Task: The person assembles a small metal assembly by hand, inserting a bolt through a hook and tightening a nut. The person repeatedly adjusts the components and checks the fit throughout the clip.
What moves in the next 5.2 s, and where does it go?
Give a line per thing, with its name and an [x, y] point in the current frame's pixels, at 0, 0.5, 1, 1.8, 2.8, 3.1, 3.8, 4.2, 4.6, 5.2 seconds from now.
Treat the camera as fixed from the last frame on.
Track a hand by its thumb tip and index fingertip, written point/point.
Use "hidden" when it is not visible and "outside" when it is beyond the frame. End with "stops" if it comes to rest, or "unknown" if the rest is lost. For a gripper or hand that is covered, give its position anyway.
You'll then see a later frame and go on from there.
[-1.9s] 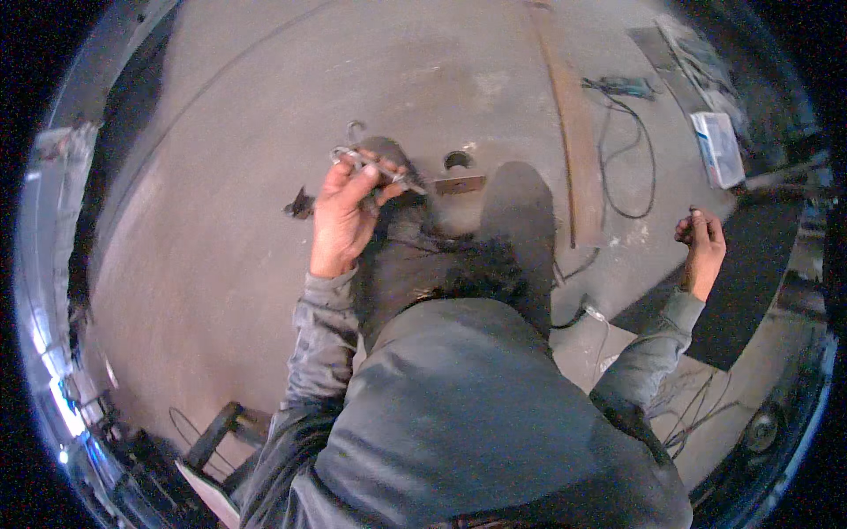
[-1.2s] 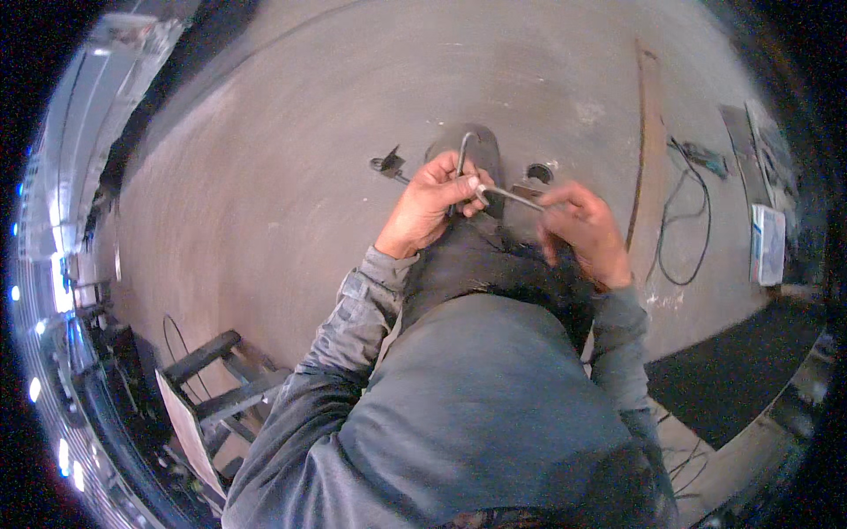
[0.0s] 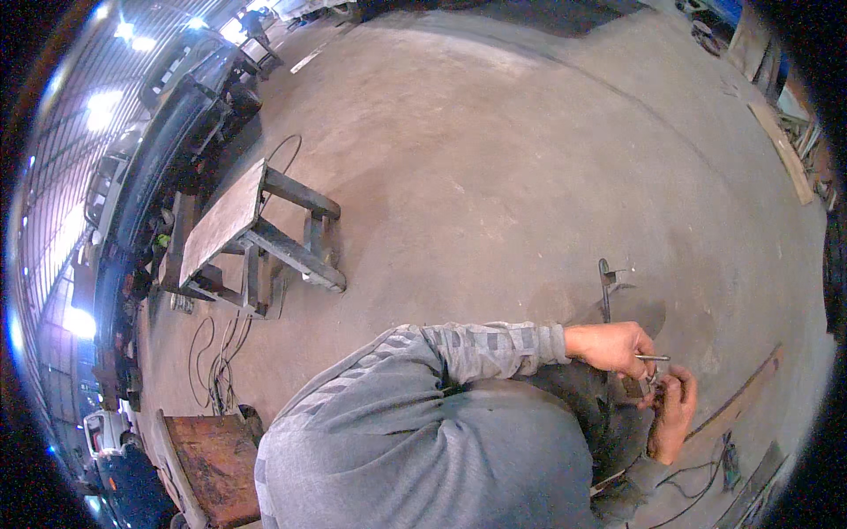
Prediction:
metal hook bolts: [647, 366] [649, 362] [654, 354] [652, 341] [652, 344] [652, 342] [648, 342] [638, 328] [653, 327] [659, 325]
metal wing nut: [659, 385] [662, 379] [666, 373] [662, 364] [658, 365] [661, 367] [659, 368] [660, 368] stops
left hand: [641, 376]/[642, 376] [642, 377]/[645, 373] [647, 367]/[652, 362] [645, 357]/[648, 355] [648, 356]/[648, 354] [647, 358]/[647, 356] [643, 357]/[641, 356] [652, 311]/[650, 331] [656, 334]/[651, 343] [661, 329]/[656, 338]
right hand: [669, 379]/[668, 375] [657, 382]/[654, 377] [668, 376]/[668, 370] [670, 367]/[670, 358] [671, 362]/[664, 356] [663, 371]/[665, 356] [669, 366]/[665, 359] [665, 368]/[664, 361] [672, 372]/[664, 361] [674, 372]/[672, 355]

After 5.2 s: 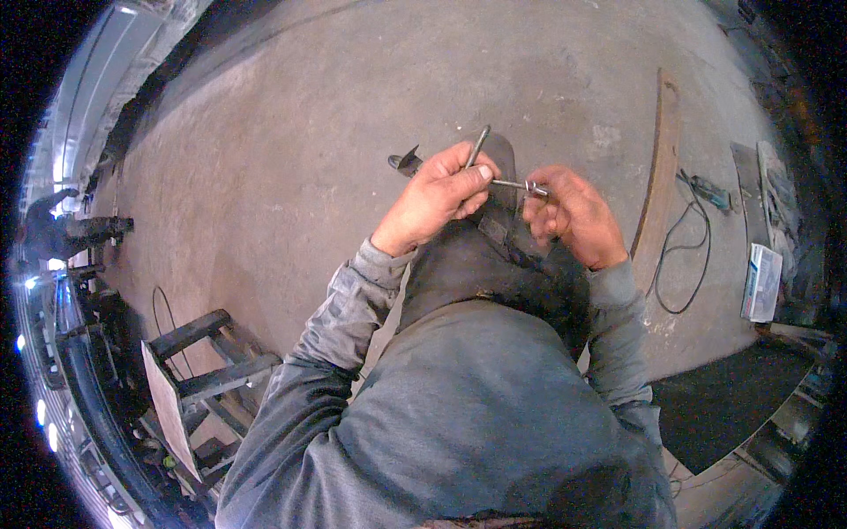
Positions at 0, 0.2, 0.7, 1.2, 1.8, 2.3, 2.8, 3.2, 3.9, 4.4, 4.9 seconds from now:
metal hook bolts: [484, 164] [485, 160] [498, 184] [498, 181] [501, 177] [509, 174] [505, 173] [505, 174] [505, 168] [524, 170] [550, 200]
metal wing nut: [537, 189] [541, 184] [536, 192] [539, 192] [551, 188] [553, 191] [553, 193] [552, 192] [562, 190] [576, 190] [574, 210]
left hand: [489, 166]/[496, 177] [491, 163]/[497, 175] [509, 194]/[511, 190] [512, 200]/[513, 195] [511, 187]/[518, 189] [518, 188]/[529, 188] [515, 190]/[523, 188] [514, 187]/[522, 190] [514, 184]/[524, 185] [534, 187]/[539, 191] [549, 213]/[536, 216]
right hand: [548, 187]/[534, 173] [555, 177]/[540, 163] [543, 189]/[540, 188] [544, 194]/[536, 185] [544, 201]/[539, 176] [563, 197]/[551, 191] [562, 201]/[547, 184] [561, 195]/[547, 186] [570, 191]/[556, 191] [563, 199]/[561, 188] [579, 205]/[574, 195]

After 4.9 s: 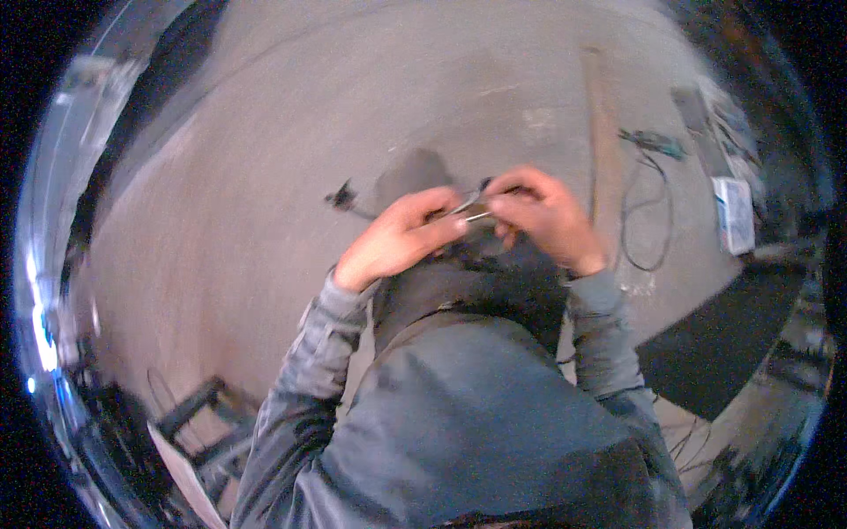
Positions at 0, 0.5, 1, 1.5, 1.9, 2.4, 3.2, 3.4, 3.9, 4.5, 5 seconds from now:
metal hook bolts: [466, 209] [473, 216] [494, 221] [486, 222] [480, 218] [487, 217] [481, 216] [481, 214] stops
metal wing nut: [492, 210] [499, 224] [516, 231] [505, 233] [508, 229] [515, 226] [505, 230] [512, 228] [513, 230] [511, 222] [510, 220]
left hand: [467, 222]/[457, 228] [481, 233]/[487, 230] [501, 235]/[498, 240] [498, 240]/[493, 241] [491, 235]/[488, 237] [496, 236]/[495, 235] [493, 234]/[494, 232] [493, 233]/[495, 230] [492, 233]/[494, 230] stops
right hand: [493, 205]/[489, 196] [512, 216]/[509, 228] [520, 241]/[512, 232] [512, 236]/[507, 236] [514, 225]/[510, 223] [517, 236]/[508, 226] [514, 228]/[514, 236] [513, 233]/[509, 226] [514, 236]/[508, 226] [514, 225]/[506, 216] [516, 237]/[510, 220]

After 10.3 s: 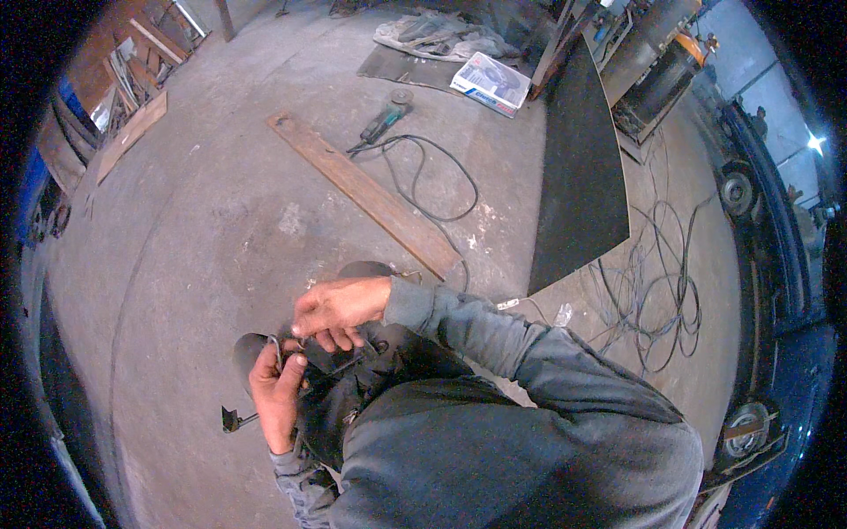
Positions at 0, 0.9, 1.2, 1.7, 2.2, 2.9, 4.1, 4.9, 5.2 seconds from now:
right hand: [308, 340]/[307, 340] [299, 331]/[300, 329] [303, 321]/[301, 318] [300, 331]/[293, 329] [293, 332]/[289, 330] [300, 340]/[291, 331] [305, 339]/[292, 338] [297, 347]/[282, 334] [309, 333]/[298, 328]

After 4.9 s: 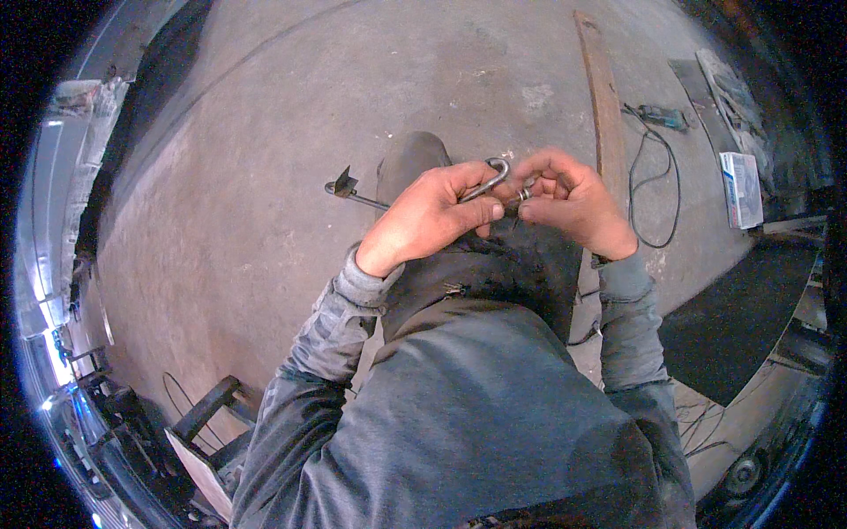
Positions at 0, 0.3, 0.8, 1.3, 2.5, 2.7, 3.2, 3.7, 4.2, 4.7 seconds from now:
metal wing nut: [525, 193] [520, 194] [525, 191] [521, 190] [521, 185] [524, 188] [512, 181] [517, 196] stops
left hand: [502, 208]/[507, 203] [496, 213]/[504, 196] [503, 209]/[502, 207] [492, 204]/[495, 191] [490, 205]/[492, 189] [494, 207]/[497, 192] [487, 202]/[492, 189] [491, 210]/[498, 198] stops
right hand: [521, 204]/[516, 178] [533, 202]/[525, 188] [529, 196]/[520, 189] [528, 192]/[522, 183] [529, 189]/[518, 178] [527, 183]/[514, 180] [520, 185]/[509, 166] [528, 202]/[516, 190] [523, 192]/[513, 177] [522, 195]/[511, 173]

